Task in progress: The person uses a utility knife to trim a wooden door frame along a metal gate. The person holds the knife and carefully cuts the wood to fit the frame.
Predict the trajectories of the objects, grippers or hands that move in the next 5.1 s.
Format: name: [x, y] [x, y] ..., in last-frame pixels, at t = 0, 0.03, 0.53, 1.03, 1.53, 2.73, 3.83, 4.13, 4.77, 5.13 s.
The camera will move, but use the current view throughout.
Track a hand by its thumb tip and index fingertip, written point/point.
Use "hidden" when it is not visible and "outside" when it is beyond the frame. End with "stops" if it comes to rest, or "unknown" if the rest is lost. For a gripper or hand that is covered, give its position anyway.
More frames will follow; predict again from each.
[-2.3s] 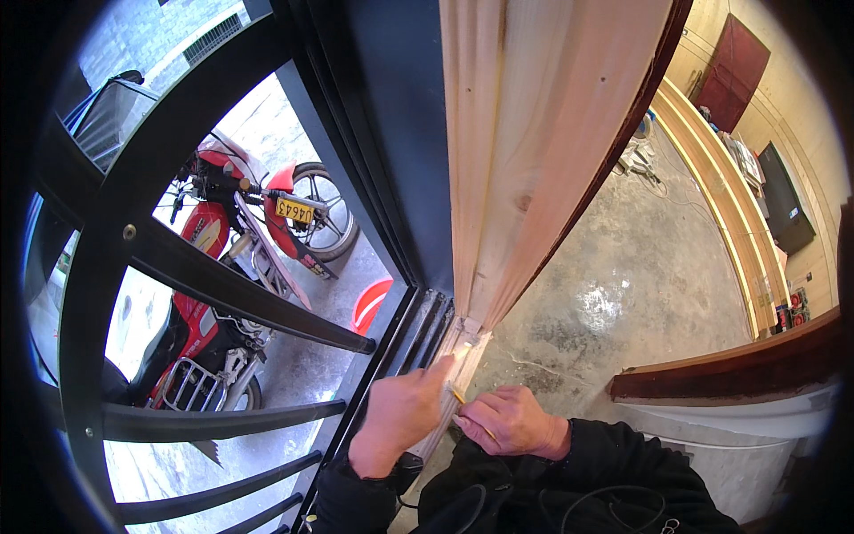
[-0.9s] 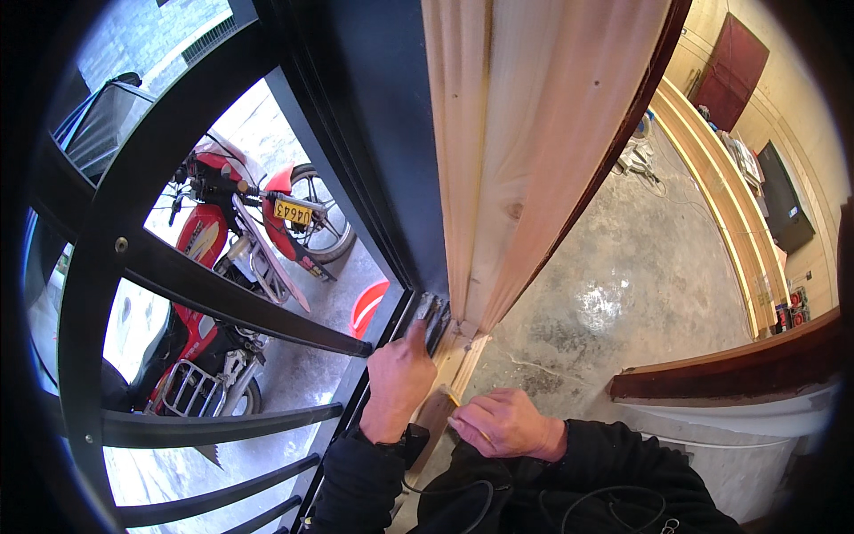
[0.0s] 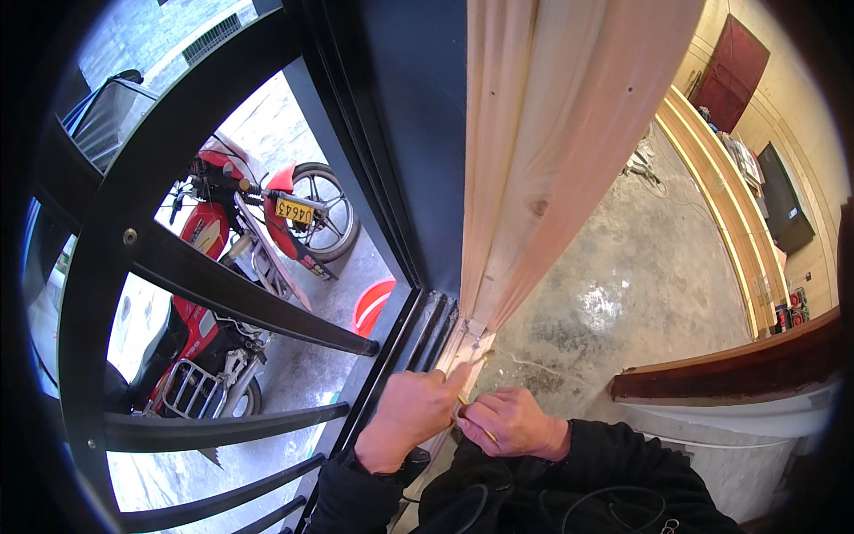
small brush with thin brown handle: [476, 360] [469, 352] [428, 328] [433, 322] [432, 323] [428, 330] [431, 320] [434, 315] [432, 318] [462, 361]
left hand: [445, 390]/[458, 368] [441, 386]/[453, 364] [412, 354]/[416, 341] [422, 334]/[428, 322] [419, 339]/[426, 324] [422, 360]/[419, 347] [424, 346]/[423, 340] [425, 347]/[421, 339] [427, 340]/[427, 331] [435, 373]/[437, 370]

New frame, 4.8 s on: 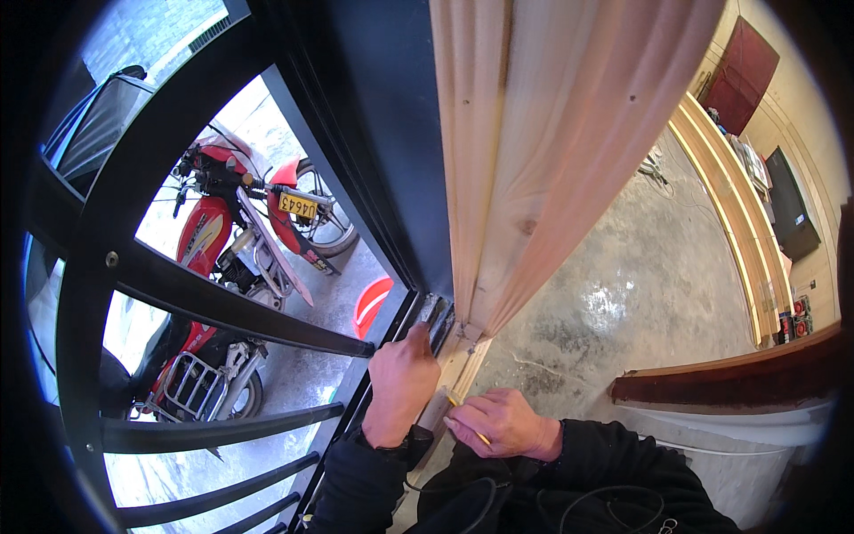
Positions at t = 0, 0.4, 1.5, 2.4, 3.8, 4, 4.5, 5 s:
small brush with thin brown handle: [430, 319] [458, 363] [414, 309] [409, 351] [423, 318] [423, 318] [422, 328] [463, 356]
left hand: [423, 341]/[424, 332] [430, 376]/[433, 372] [408, 338]/[406, 317] [395, 361]/[393, 365] [410, 336]/[412, 335] [409, 334]/[412, 333] [411, 343]/[410, 345] [442, 376]/[438, 379]

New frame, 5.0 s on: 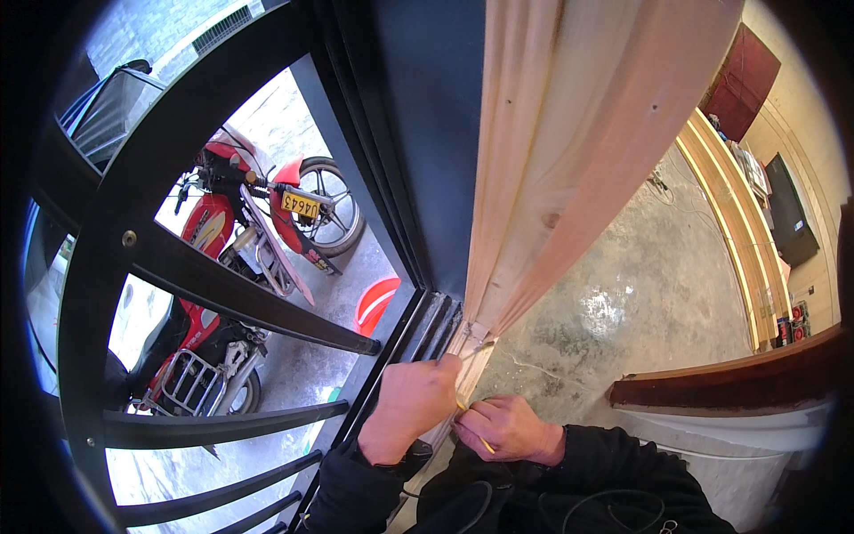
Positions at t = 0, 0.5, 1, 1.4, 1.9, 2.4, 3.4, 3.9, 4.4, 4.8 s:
small brush with thin brown handle: [468, 355] [415, 318] [417, 318] [419, 312] [419, 314] [418, 315] [422, 321] [418, 324] [431, 312] [427, 312]
left hand: [447, 375]/[443, 378] [410, 336]/[406, 337] [416, 346]/[408, 344] [417, 341]/[412, 340] [419, 342]/[410, 325] [421, 344]/[413, 332] [414, 347]/[408, 345] [408, 353]/[410, 353] [420, 340]/[418, 340] [417, 337]/[416, 338]

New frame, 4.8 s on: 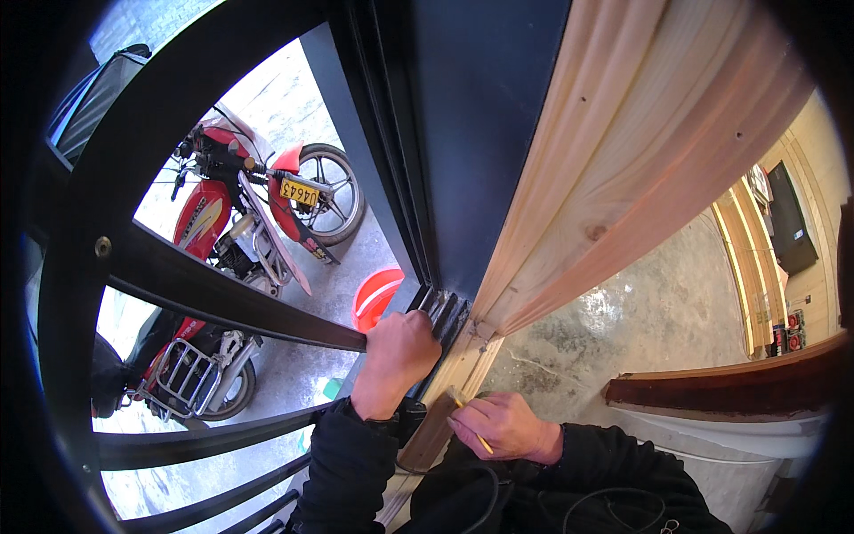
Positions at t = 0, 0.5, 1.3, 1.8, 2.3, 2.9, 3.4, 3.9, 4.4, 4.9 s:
small brush with thin brown handle: [431, 308] [432, 309] [445, 340] [418, 328] [428, 319] [429, 312] [451, 349] [420, 325] [428, 314] [431, 309]
left hand: [420, 334]/[418, 334] [421, 335]/[422, 337] [432, 364]/[431, 366] [414, 350]/[408, 343] [412, 344]/[409, 345] [415, 338]/[412, 335] [437, 370]/[436, 367] [403, 354]/[399, 352] [413, 340]/[409, 339] [418, 332]/[413, 334]

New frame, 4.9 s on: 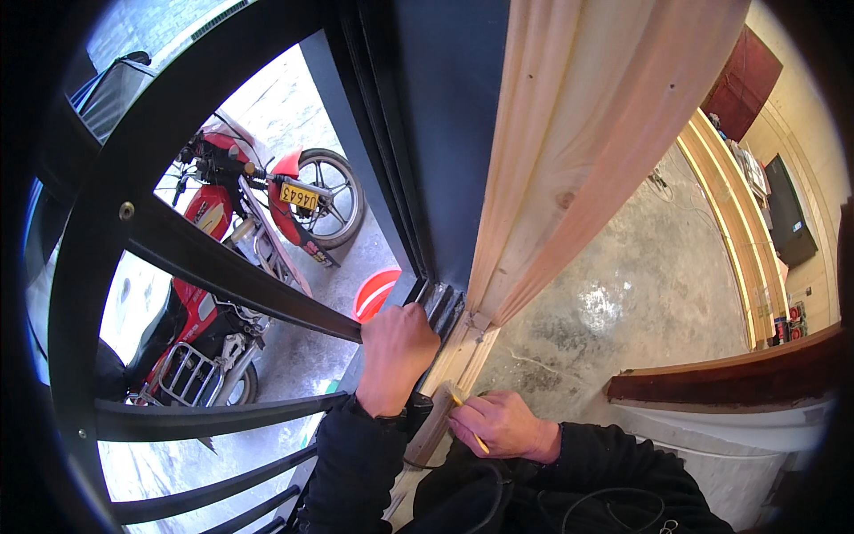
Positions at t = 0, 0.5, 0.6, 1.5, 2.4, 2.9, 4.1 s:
small brush with thin brown handle: [428, 303] [429, 306] [428, 306] [428, 307] [443, 336] [423, 314] [431, 325]
paintbrush with yellow handle: [470, 426] [468, 424] [468, 423] [471, 425] [473, 429] [472, 427] [513, 361]
left hand: [415, 326]/[411, 328] [417, 331]/[414, 333] [416, 331]/[416, 332] [415, 325]/[415, 325] [427, 359]/[424, 356] [407, 339]/[405, 337] [416, 354]/[415, 354]
right hand: [451, 426]/[462, 422] [451, 426]/[459, 419] [452, 426]/[458, 418] [451, 426]/[466, 423] [455, 429]/[463, 424] [455, 428]/[458, 418] [498, 357]/[506, 361]

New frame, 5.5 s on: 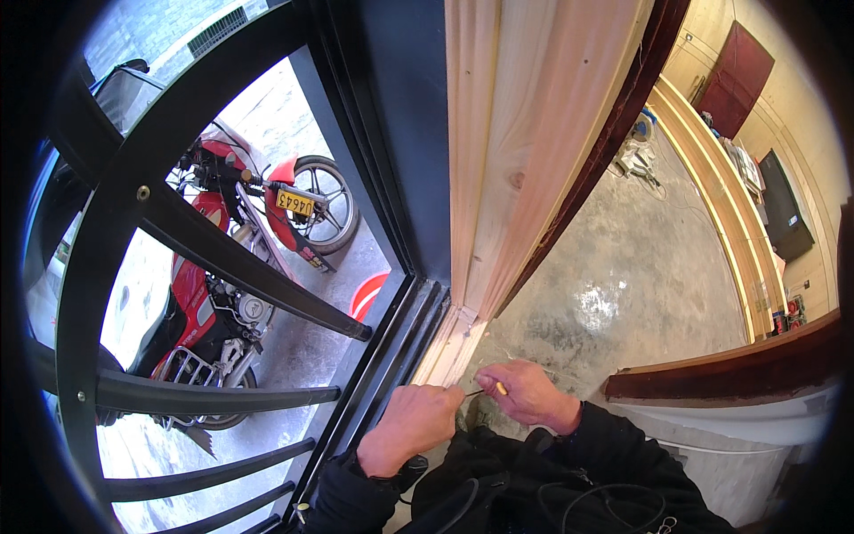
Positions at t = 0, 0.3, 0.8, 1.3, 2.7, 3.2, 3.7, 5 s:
small brush with thin brown handle: [472, 394] [456, 395] [443, 357] [462, 372] [433, 323] [437, 322] [429, 336] [426, 339]
paintbrush with yellow handle: [495, 386] [481, 403] [470, 393] [489, 372] [493, 381] stops
left hand: [453, 404]/[447, 406] [454, 389]/[443, 367] [448, 381]/[449, 377] [449, 403]/[445, 408] [426, 339]/[430, 353] [426, 336]/[435, 353] [416, 348]/[425, 364] [418, 352]/[424, 369]
right hand: [482, 384]/[481, 378] [474, 407]/[471, 401] [450, 399]/[448, 404] [455, 368]/[461, 385] [464, 379]/[463, 383] stops

